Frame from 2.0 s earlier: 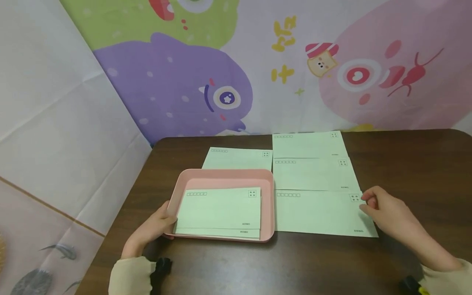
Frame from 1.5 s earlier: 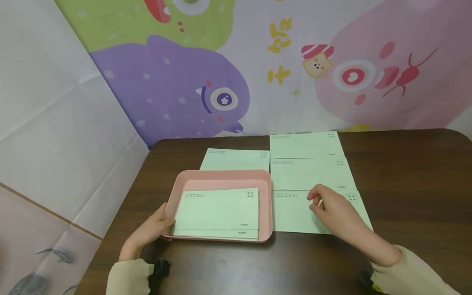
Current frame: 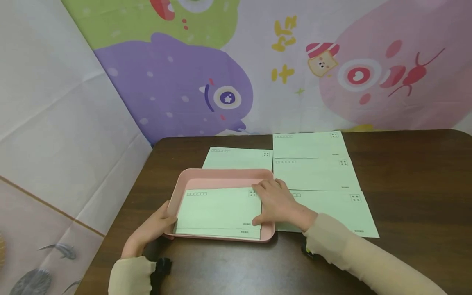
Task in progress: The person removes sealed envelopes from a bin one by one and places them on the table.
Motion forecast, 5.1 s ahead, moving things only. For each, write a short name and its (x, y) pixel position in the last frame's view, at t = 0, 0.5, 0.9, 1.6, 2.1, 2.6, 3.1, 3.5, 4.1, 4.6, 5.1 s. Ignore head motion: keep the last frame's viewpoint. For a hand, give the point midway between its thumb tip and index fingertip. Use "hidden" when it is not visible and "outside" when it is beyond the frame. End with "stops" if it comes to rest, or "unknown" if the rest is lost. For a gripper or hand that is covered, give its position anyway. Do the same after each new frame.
light green envelope: (221, 208) (220, 207) (220, 206) (219, 205) (218, 203) (219, 200) (225, 192) (242, 190) (271, 190) (298, 199) (323, 212)
right hand: (249, 200) (249, 196) (250, 190) (253, 194) (255, 195) (256, 189) (266, 189) (281, 187) (309, 186) (337, 192) (362, 206)

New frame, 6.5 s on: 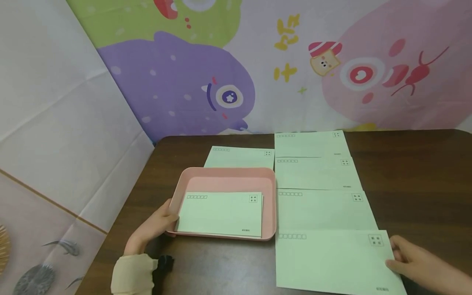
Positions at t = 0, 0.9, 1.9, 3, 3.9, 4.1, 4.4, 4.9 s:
right hand: (373, 251) (373, 251) (376, 250) (278, 200) (254, 203) stops

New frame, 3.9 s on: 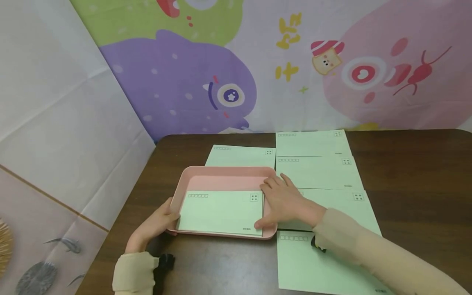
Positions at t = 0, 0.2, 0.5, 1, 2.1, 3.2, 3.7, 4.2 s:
light green envelope: (222, 212) (222, 212) (222, 212) (222, 211) (221, 209) (229, 199) (260, 174) (314, 150)
right hand: (255, 202) (255, 203) (257, 204) (257, 204) (250, 198) (266, 184) (297, 165) (349, 148)

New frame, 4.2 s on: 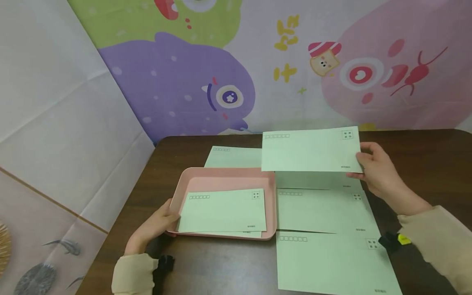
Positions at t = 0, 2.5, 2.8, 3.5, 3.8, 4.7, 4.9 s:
light green envelope: (312, 151) (393, 142) (393, 142) (389, 144) stops
right hand: (347, 148) (425, 147) (417, 144) (401, 148) (372, 145) (263, 188) (257, 196)

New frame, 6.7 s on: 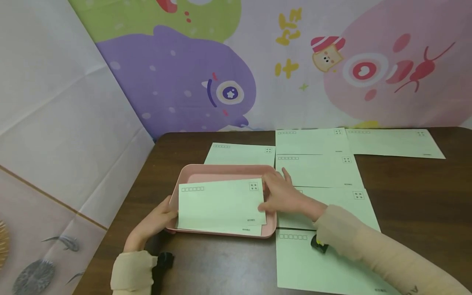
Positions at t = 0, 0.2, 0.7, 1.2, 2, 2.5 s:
light green envelope: (222, 204) (221, 202) (219, 198) (224, 191) (248, 177) (287, 161)
right hand: (257, 197) (257, 194) (258, 187) (261, 175) (287, 159) (324, 152)

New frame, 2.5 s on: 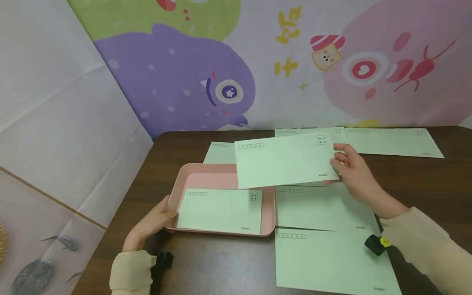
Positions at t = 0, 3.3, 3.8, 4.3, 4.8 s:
light green envelope: (286, 161) hidden hidden (406, 171) (407, 171)

